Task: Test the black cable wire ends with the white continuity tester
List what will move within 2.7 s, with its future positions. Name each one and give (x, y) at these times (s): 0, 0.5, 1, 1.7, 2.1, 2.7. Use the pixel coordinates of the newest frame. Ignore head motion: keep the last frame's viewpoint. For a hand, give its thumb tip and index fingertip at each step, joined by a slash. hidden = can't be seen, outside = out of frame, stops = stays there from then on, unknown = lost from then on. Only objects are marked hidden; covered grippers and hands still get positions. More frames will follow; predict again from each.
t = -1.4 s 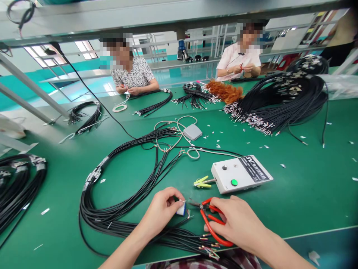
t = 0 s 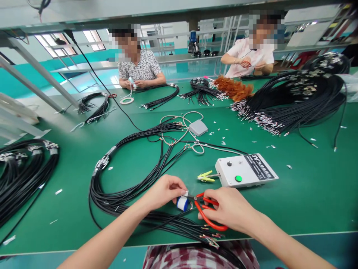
red-handled scissors: (206, 208) (206, 208) (206, 208) (203, 206) (202, 205) (200, 203)
right hand: (200, 211)/(212, 211) (199, 211)/(211, 212) (198, 211)/(210, 211) (196, 207)/(207, 206) (196, 206)/(207, 206) (196, 204)/(205, 204)

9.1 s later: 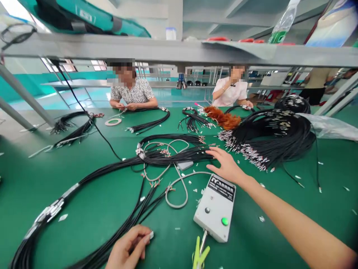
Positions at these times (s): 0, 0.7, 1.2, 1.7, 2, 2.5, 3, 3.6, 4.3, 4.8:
small piece of white tape: (151, 235) outside outside outside outside outside outside outside outside outside
white tester box: (216, 208) (224, 232) (233, 227) stops
yellow-green clip: (200, 256) (189, 247) stops
left hand: (155, 236)/(153, 239) outside outside outside outside outside outside outside outside outside
right hand: (207, 167)/(204, 157) (223, 220)/(220, 208) outside outside outside outside outside outside outside outside

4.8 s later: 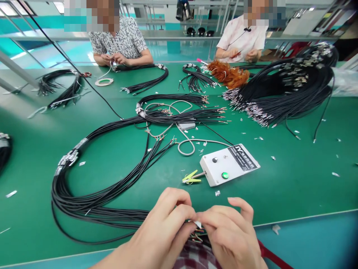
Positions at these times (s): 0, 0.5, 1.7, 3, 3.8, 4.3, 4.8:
small piece of white tape: (198, 224) (193, 228) (192, 209) (180, 179) (184, 180) (185, 179) (182, 180)
left hand: (185, 220)/(196, 225) (182, 223)/(190, 239) (193, 214)/(191, 206) (182, 179)/(181, 180) (182, 180)/(186, 180) (182, 180)/(188, 179) (179, 182)/(182, 183)
right hand: (210, 216)/(212, 242) (209, 221)/(203, 243) (197, 207)/(211, 210) (202, 175)/(197, 178) stops

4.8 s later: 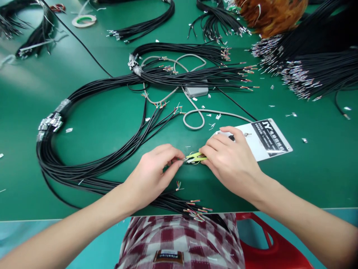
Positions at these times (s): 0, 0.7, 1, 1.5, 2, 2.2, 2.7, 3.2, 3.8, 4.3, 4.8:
small piece of white tape: (186, 158) (187, 158) (187, 160) (181, 161) (176, 162) (181, 161) (188, 157) (188, 156) hidden hidden (192, 158)
left hand: (181, 161)/(185, 162) (183, 158)/(186, 161) (184, 161)/(189, 164) (179, 163)/(184, 164) (177, 163)/(179, 163) (179, 161)/(182, 164) (184, 160)/(188, 162) (185, 157)/(189, 157) (187, 159)/(191, 157) (192, 158)/(195, 161) (191, 153)/(194, 157)

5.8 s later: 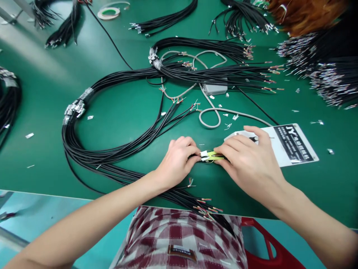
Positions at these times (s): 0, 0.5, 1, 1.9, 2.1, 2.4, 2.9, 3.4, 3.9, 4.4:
small piece of white tape: (204, 154) (204, 154) (203, 154) (204, 153) (203, 152) (202, 151) (197, 150) (200, 151) (202, 153) (204, 153)
yellow-green clip: (212, 156) (212, 156) (212, 156) (212, 155) (210, 153) (208, 150) (207, 149) (208, 149) stops
left hand: (199, 156)/(201, 159) (200, 153)/(202, 158) (197, 155)/(204, 153) (199, 158)/(205, 153) (200, 156)/(205, 159) (193, 154)/(203, 154) (192, 152)/(200, 152) (193, 154)/(205, 153) (194, 157)/(206, 152) (198, 155)/(206, 153)
right hand: (219, 154)/(217, 153) (220, 153)/(218, 153) (220, 152)/(218, 153) (223, 150)/(218, 154) (222, 148)/(217, 152) (224, 145)/(214, 149) (224, 144)/(214, 149) (225, 145)/(214, 149) (225, 143)/(216, 147) (225, 142)/(216, 148)

